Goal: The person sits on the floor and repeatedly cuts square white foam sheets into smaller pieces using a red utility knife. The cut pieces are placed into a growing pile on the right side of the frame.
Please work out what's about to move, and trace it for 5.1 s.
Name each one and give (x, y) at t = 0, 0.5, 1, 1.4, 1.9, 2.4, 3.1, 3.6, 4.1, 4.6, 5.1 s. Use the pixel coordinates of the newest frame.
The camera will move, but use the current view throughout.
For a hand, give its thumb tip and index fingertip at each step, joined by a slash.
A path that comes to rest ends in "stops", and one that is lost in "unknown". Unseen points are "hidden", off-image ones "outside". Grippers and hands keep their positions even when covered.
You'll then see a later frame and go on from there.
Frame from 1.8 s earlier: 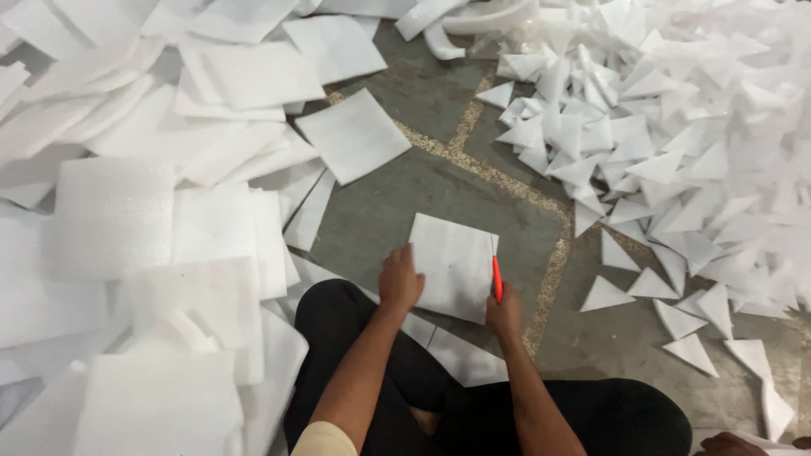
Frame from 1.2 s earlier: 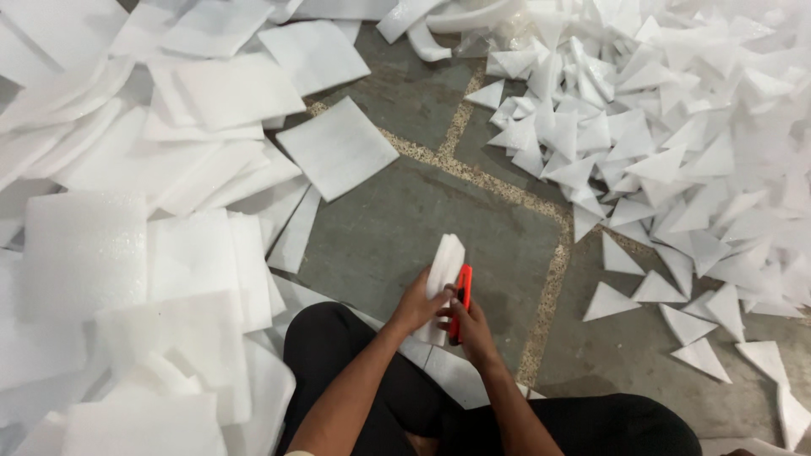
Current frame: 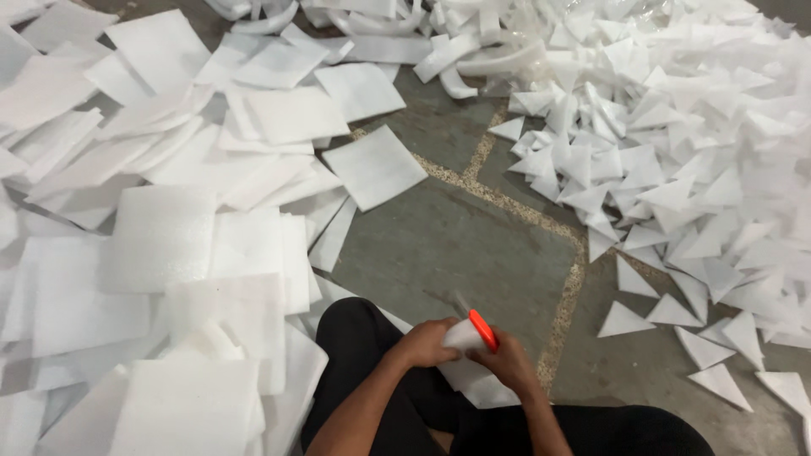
red utility knife: (482, 328) (539, 338) (634, 343) (579, 325) (530, 320) (520, 318) (452, 264) (449, 253) (481, 376) (461, 272) (458, 259)
square white foam sheet: (463, 336) (498, 365) (577, 263) hidden hidden hidden hidden hidden hidden hidden hidden
square white foam sheet: (227, 322) (227, 322) (227, 322) (227, 322) (272, 275) (446, 268) (451, 287) (453, 288) (455, 283) stops
left hand: (455, 357)/(457, 326) (489, 359)/(479, 323) (590, 296)/(592, 250) (445, 275)/(445, 224) (298, 229)/(294, 204) (410, 266)/(383, 247) (434, 309)/(435, 265) (437, 310)/(438, 268) (442, 319)/(439, 270) (442, 316)/(440, 264) (441, 306)/(440, 266)
right hand: (467, 353)/(476, 332) (527, 350)/(539, 337) (611, 331)/(601, 343) (553, 326)/(556, 328) (512, 336)/(520, 325) (512, 341)/(518, 324) (454, 291)/(455, 261) (454, 273)/(452, 253) (490, 407)/(487, 370) (463, 296)/(465, 268) (462, 278)/(461, 260)

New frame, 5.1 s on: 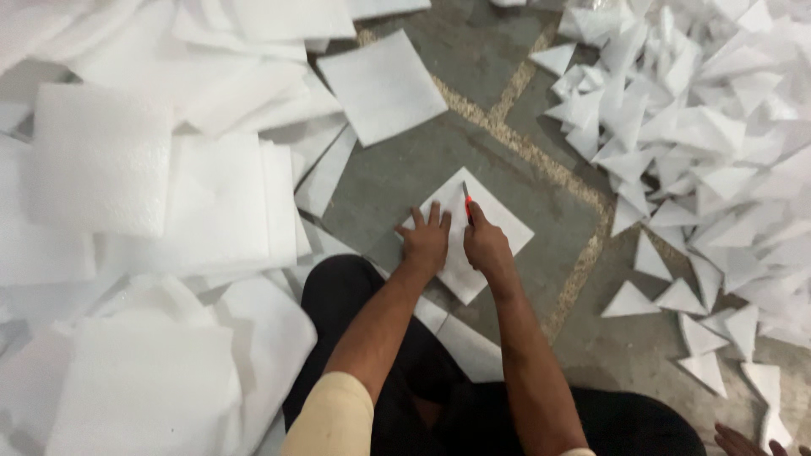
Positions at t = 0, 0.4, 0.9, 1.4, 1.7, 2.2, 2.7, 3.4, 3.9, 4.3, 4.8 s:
red utility knife: (469, 208) (477, 347) (472, 226) (471, 260) (474, 339) (472, 239) (470, 212) (527, 264) (503, 270) (509, 262) (486, 292)
square white foam sheet: (466, 234) (470, 240) (465, 241) (465, 238) (468, 232) (466, 236) (466, 231) (481, 250) (480, 263) (481, 259) (463, 244)
left hand: (439, 254)/(446, 210) (447, 273)/(449, 219) (450, 272)/(446, 220) (451, 271)/(446, 218) (447, 254)/(444, 230) (446, 256)/(452, 216) (443, 250)/(450, 216) (446, 259)/(447, 224) (485, 258)/(482, 241) (468, 251)/(472, 235) (450, 237)/(450, 224)
right hand: (470, 231)/(472, 209) (478, 379)/(482, 341) (471, 254)/(478, 225) (471, 288)/(476, 260) (477, 373)/(482, 336) (469, 268)/(479, 238) (468, 238)/(473, 212) (517, 287)/(521, 281) (494, 273)/(486, 272) (484, 271)/(482, 268) (469, 297)/(480, 292)

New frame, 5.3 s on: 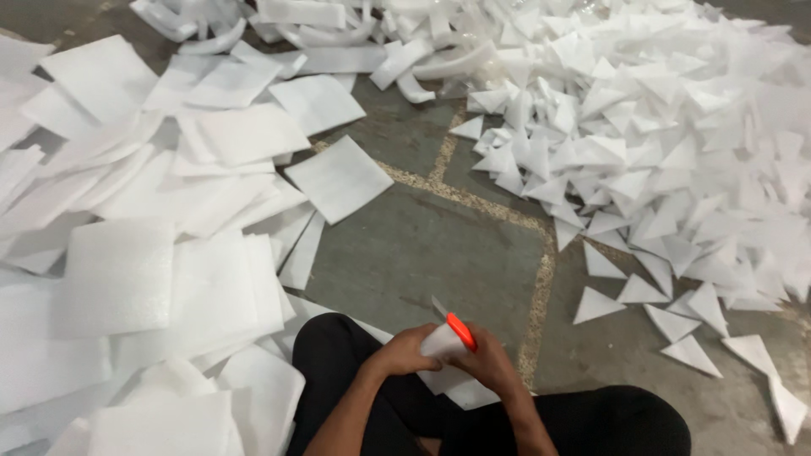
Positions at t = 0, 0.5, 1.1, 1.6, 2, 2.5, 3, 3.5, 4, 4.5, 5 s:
red utility knife: (460, 331) (491, 304) (516, 328) (537, 321) (493, 319) (486, 327) (479, 320) (460, 324) (472, 322) (398, 272) (392, 255)
square white foam sheet: (442, 342) (430, 317) (452, 362) hidden hidden hidden hidden hidden hidden hidden hidden
square white foam sheet: (195, 295) (195, 295) (195, 295) (195, 295) (172, 323) (268, 262) (377, 276) (385, 271) (389, 287) (381, 284) (382, 284)
left hand: (436, 368)/(441, 334) (416, 305)/(394, 282) (478, 351)/(485, 317) (424, 252)/(411, 210) (239, 348)/(203, 294) (317, 279)/(320, 253) (407, 310)/(415, 288) (377, 288)/(349, 260) (384, 318)/(383, 298) (388, 324)/(382, 272) (391, 317)/(385, 269)
right hand: (446, 354)/(457, 325) (465, 319)/(485, 319) (507, 330)/(506, 333) (518, 323)/(518, 328) (477, 328)/(477, 332) (472, 344)/(477, 329) (473, 344)/(474, 329) (459, 348)/(468, 320) (466, 343)/(477, 317) (405, 299)/(401, 269) (399, 275)/(396, 252)

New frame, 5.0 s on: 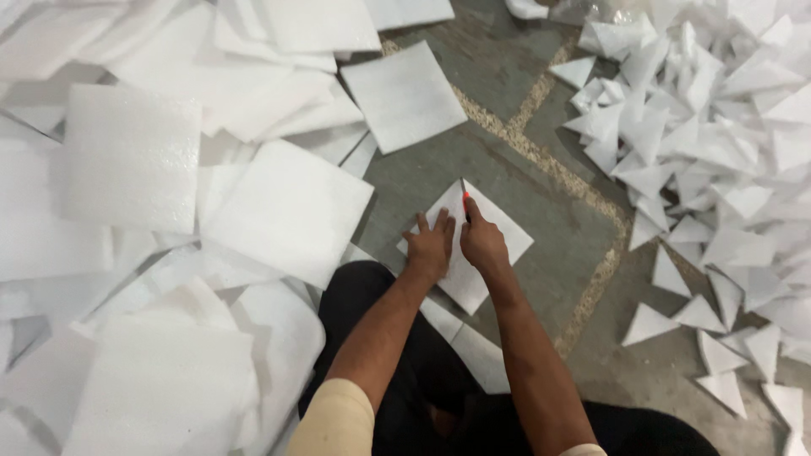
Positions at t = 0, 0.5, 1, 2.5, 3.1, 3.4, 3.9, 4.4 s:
red utility knife: (466, 201) (479, 346) (485, 252) (484, 222) (486, 330) (487, 331) (491, 230) (486, 292)
square white foam sheet: (465, 246) (468, 242) (476, 243) (477, 239) (480, 243) (489, 250) (484, 248) (483, 246)
left hand: (442, 266)/(451, 214) (445, 273)/(453, 218) (453, 270)/(458, 217) (460, 270)/(456, 219) (463, 271)/(459, 221) (465, 278)/(466, 241) (463, 267)/(469, 225) (467, 264)/(470, 222)
right hand: (467, 227)/(471, 199) (483, 381)/(486, 339) (481, 282)/(492, 250) (480, 250)/(489, 220) (485, 354)/(488, 320) (486, 364)/(496, 327) (486, 259)/(496, 229) (486, 314)/(491, 285)

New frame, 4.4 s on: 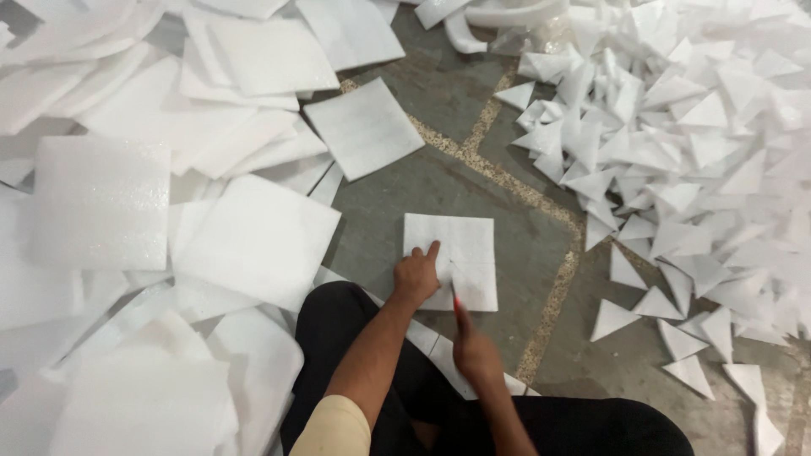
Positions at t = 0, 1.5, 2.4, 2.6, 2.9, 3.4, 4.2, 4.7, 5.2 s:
red utility knife: (457, 305) (490, 288) (471, 321) (470, 323) (542, 311) (599, 325) (539, 315) (523, 309) (472, 305)
square white foam sheet: (450, 262) (459, 294) (450, 331) (450, 326) (475, 320) (555, 289) hidden hidden hidden
square white foam sheet: (258, 242) (258, 242) (258, 242) (258, 242) (258, 242) (258, 242) (254, 241) (439, 235) (435, 263)
left hand: (438, 282)/(435, 241) (450, 281)/(452, 263) (442, 356)/(448, 318) (444, 343)/(445, 305) (446, 309)/(437, 277) (560, 312)/(594, 283) (269, 308)/(293, 254) (393, 214)/(381, 192) (424, 295)/(419, 244)
right hand: (460, 327)/(461, 298) (468, 301)/(464, 298) (454, 347)/(473, 304) (452, 350)/(462, 326) (514, 327)/(528, 317) (584, 327)/(582, 320) (521, 320)/(522, 312) (504, 324)/(512, 311) (467, 334)/(484, 303)

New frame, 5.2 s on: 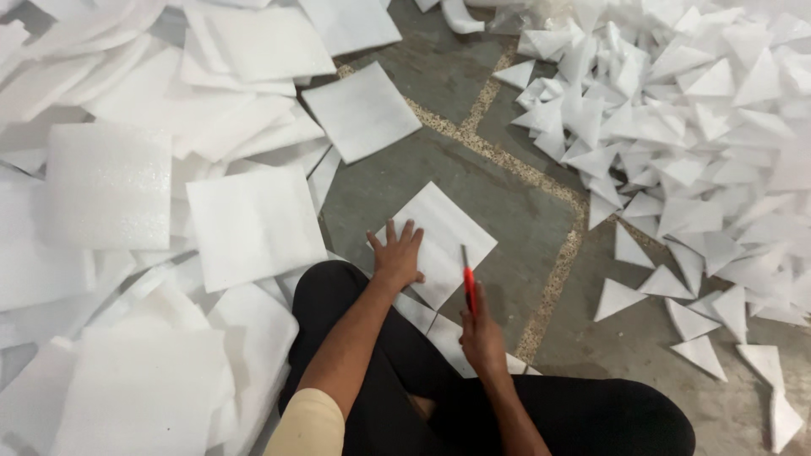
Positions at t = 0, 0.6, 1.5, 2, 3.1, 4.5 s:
red utility knife: (470, 286) (431, 199) (462, 308) (441, 207) (454, 252) (455, 245)
square white foam sheet: (432, 244) (435, 241) (436, 231) (440, 243) (447, 237) (449, 248)
left hand: (423, 278)/(418, 227) (420, 276)/(417, 219) (431, 276)/(426, 228) (427, 277)/(422, 222) (437, 270)/(426, 224) (442, 273)/(435, 229)
right hand: (465, 314)/(482, 284) (433, 227)/(435, 196) (467, 343)/(472, 311) (443, 234)/(446, 206) (454, 281)/(461, 251) (456, 272)/(462, 243)

